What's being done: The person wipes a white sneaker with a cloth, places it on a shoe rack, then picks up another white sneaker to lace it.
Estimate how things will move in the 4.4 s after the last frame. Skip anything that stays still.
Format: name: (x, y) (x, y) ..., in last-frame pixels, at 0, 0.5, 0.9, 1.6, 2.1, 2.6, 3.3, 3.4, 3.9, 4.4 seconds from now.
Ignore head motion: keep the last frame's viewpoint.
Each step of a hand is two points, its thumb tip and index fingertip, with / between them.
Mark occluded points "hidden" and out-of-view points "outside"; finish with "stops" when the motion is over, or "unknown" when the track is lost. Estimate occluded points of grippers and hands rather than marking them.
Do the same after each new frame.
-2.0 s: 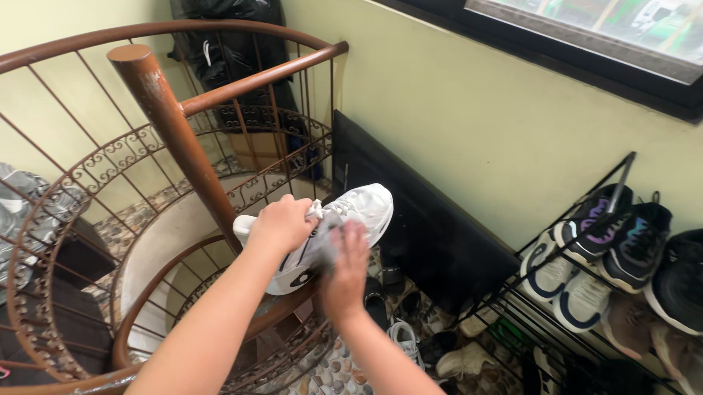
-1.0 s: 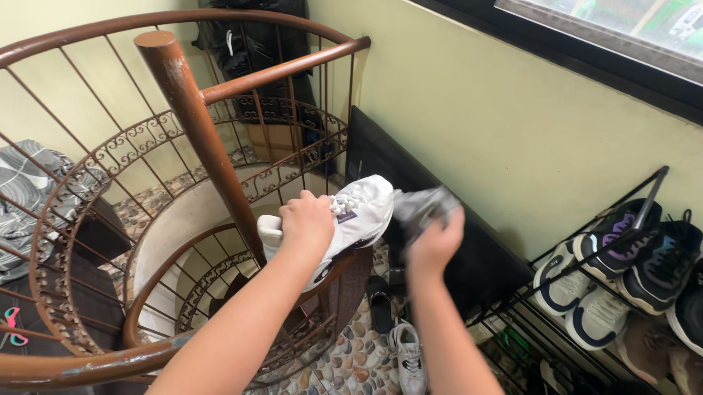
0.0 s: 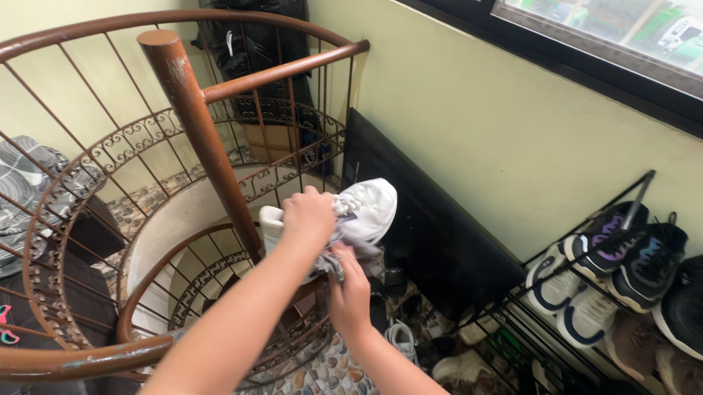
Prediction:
white sneaker with dark markings: (332, 228) (344, 238) (347, 230) (354, 235) (352, 242) (342, 233) (344, 240) (343, 238) (327, 241) (319, 248)
gray striped cleaning cloth: (343, 248) (391, 230) (365, 270) (363, 266) (391, 188) (437, 196) (402, 188) (422, 186) (368, 250) (390, 236)
left hand: (332, 212)/(322, 206) (338, 223)/(347, 210) (364, 227)/(307, 198) (352, 237)/(330, 205) (357, 244)/(337, 209) (378, 242)/(333, 198) (364, 250)/(348, 209) (362, 254)/(346, 211) (352, 259)/(340, 209) (353, 259)/(330, 209)
right hand: (340, 264)/(337, 244) (397, 233)/(391, 225) (378, 292)/(374, 265) (364, 292)/(372, 264) (385, 189)/(380, 182) (454, 176)/(444, 175) (429, 177)/(412, 180) (452, 163)/(430, 166) (352, 207)/(354, 219) (369, 178)/(340, 202)

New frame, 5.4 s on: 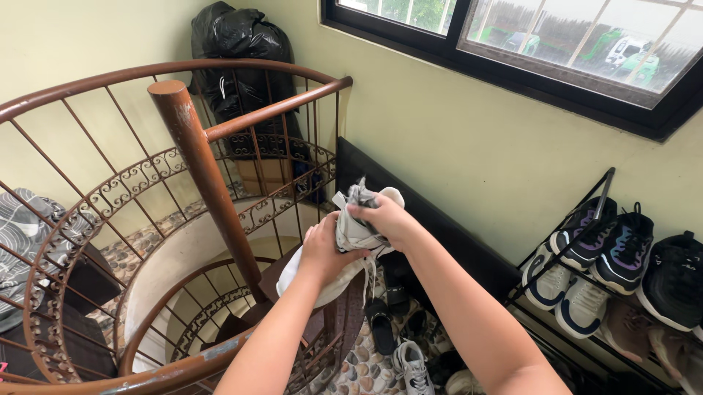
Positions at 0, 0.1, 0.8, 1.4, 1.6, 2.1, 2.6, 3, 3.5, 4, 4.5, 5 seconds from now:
white sneaker with dark markings: (341, 248) (341, 248) (347, 241) (347, 237) (348, 234) (350, 238) (346, 238) (349, 242) (342, 244) (339, 243) (340, 243) (333, 243)
gray striped cleaning cloth: (362, 200) (364, 202) (404, 214) (400, 226) (395, 183) (405, 181) (400, 204) (390, 188) (376, 256) (414, 229) (418, 220) (406, 189)
left hand: (370, 256)/(341, 214) (368, 255)/(343, 216) (367, 239)/(343, 215) (360, 235)/(341, 215) (364, 233)/(345, 217) (365, 235)/(348, 220) (363, 232)/(347, 218) (366, 235)/(351, 218) (356, 242)/(346, 222) stops
right hand: (347, 209)/(351, 206) (365, 193)/(357, 199) (392, 225)/(403, 211) (376, 233)/(393, 213) (400, 185)/(387, 184) (401, 181)/(389, 178) (395, 199)/(391, 191) (401, 188)/(388, 191) (359, 253)/(370, 241) (397, 230)/(397, 223) (407, 227)/(398, 220) (403, 197)/(398, 194)

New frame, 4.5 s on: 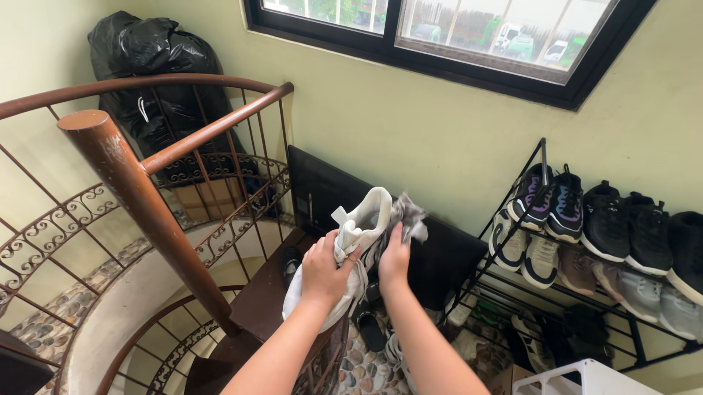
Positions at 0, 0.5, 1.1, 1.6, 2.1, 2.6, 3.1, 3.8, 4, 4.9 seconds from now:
white sneaker with dark markings: (342, 257) (335, 258) (347, 262) (341, 262) (341, 265) (341, 255) (341, 262) (336, 271) (326, 267) (339, 261)
gray striped cleaning cloth: (408, 218) (391, 190) (407, 198) (423, 227) (395, 213) (368, 309) (378, 265) (340, 202) (345, 200) (316, 238)
left hand: (359, 250)/(340, 233) (358, 251)/(338, 234) (363, 254)/(346, 238) (361, 256)/(351, 237) (357, 265)/(346, 232) (346, 244)/(328, 231) (326, 240)/(323, 233) (321, 261)/(322, 248) (319, 242)/(296, 227) (324, 280)/(281, 258)
right hand: (400, 226)/(387, 222) (392, 199)/(383, 196) (407, 201)/(391, 204) (408, 220)/(402, 231) (405, 211)/(389, 224) (369, 315)/(356, 329) (370, 269)/(357, 262) (328, 223)/(339, 203) (327, 220)/(350, 211) (295, 234)/(304, 225)

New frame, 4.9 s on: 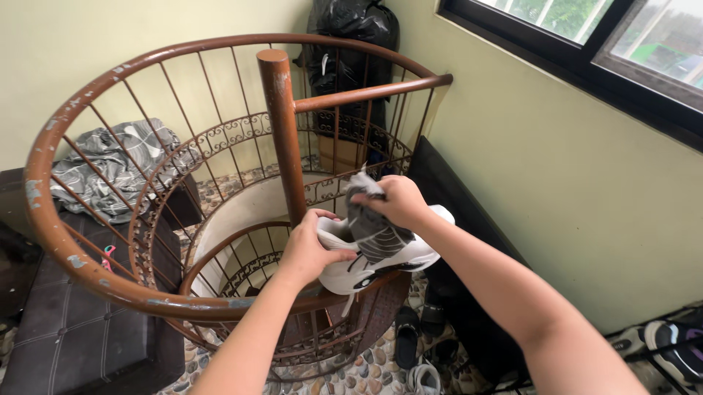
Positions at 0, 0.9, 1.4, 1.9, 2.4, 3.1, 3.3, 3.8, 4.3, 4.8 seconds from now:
white sneaker with dark markings: (379, 250) (376, 241) (377, 238) (381, 234) (383, 240) (383, 235) (398, 238) (381, 241) (364, 238) (364, 242)
gray striped cleaning cloth: (373, 219) (400, 139) (396, 255) (355, 282) (393, 191) (409, 218) (403, 229) (462, 234) (383, 283) (410, 191)
left hand: (355, 258)/(332, 219) (367, 261)/(342, 227) (360, 251)/(340, 229) (358, 242)/(346, 227) (372, 258)/(353, 226) (356, 224)/(333, 186) (371, 222)/(338, 208) (374, 211)/(357, 190) (399, 238)/(358, 185) (381, 230)/(361, 194)
right hand: (355, 206)/(370, 203) (381, 154)/(391, 132) (413, 249)/(408, 236) (366, 282)/(374, 253) (397, 203)/(402, 206) (404, 234)/(398, 233) (404, 256)/(394, 234) (475, 238)/(469, 226) (366, 288)/(368, 273) (406, 189)/(404, 192)

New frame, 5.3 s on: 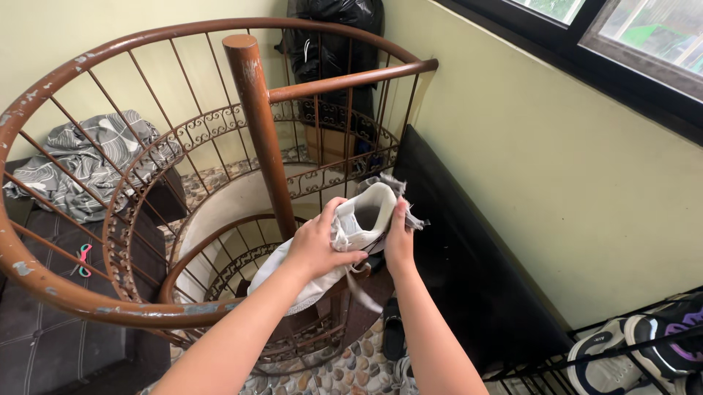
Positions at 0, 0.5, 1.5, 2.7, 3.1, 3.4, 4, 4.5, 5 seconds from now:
white sneaker with dark markings: (330, 248) (326, 247) (324, 251) (339, 253) (353, 257) (352, 255) (345, 243) (336, 245) (334, 247)
gray striped cleaning cloth: (398, 201) (398, 168) (392, 200) (333, 264) (305, 337) (323, 321) (322, 337) (385, 294) (346, 325)
left hand: (366, 257)/(346, 200) (363, 255)/(340, 199) (337, 242)/(328, 212) (337, 300)/(333, 215) (348, 292)/(341, 226) (345, 285)/(334, 223) (354, 266)/(321, 223) (370, 298)/(391, 242) (389, 295)/(397, 240)
right hand: (401, 203)/(397, 193) (386, 182)/(388, 179) (457, 175)/(438, 170) (380, 253)/(396, 236) (318, 325)/(324, 330) (343, 311)/(342, 315) (337, 321)/(347, 325) (404, 282)/(412, 272) (362, 314)/(388, 309)

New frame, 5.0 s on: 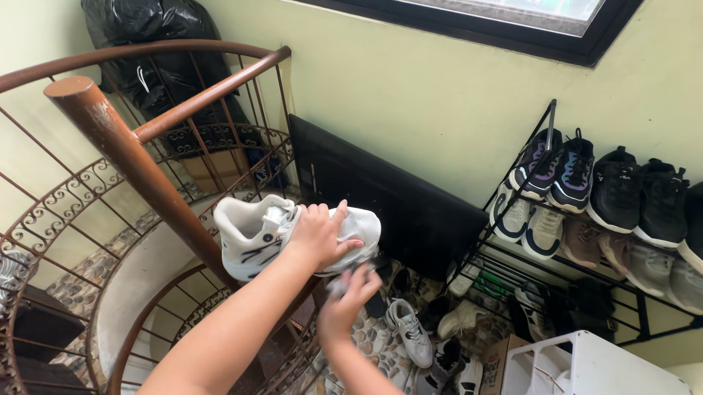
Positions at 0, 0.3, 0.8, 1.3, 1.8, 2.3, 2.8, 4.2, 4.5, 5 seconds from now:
gray striped cleaning cloth: (351, 276) (364, 233) (348, 264) (360, 249) (512, 271) (591, 334) (595, 361) hidden hidden hidden
left hand: (362, 245)/(343, 201) (355, 222)/(329, 192) (357, 221)/(325, 193) (356, 220)/(327, 192) (363, 221)/(331, 178) (355, 252)/(352, 201) (343, 292)/(362, 233) (248, 218)/(251, 224) (257, 226)/(244, 208) (295, 252)/(274, 190)
right hand: (349, 275)/(368, 258) (362, 234)/(374, 214) (346, 251)/(352, 256) (356, 249)/(359, 252) (495, 273)/(512, 269) (588, 336)/(593, 328) (446, 243)/(459, 215) (371, 166)/(364, 177) (328, 197)/(329, 175) (289, 225)/(286, 208)

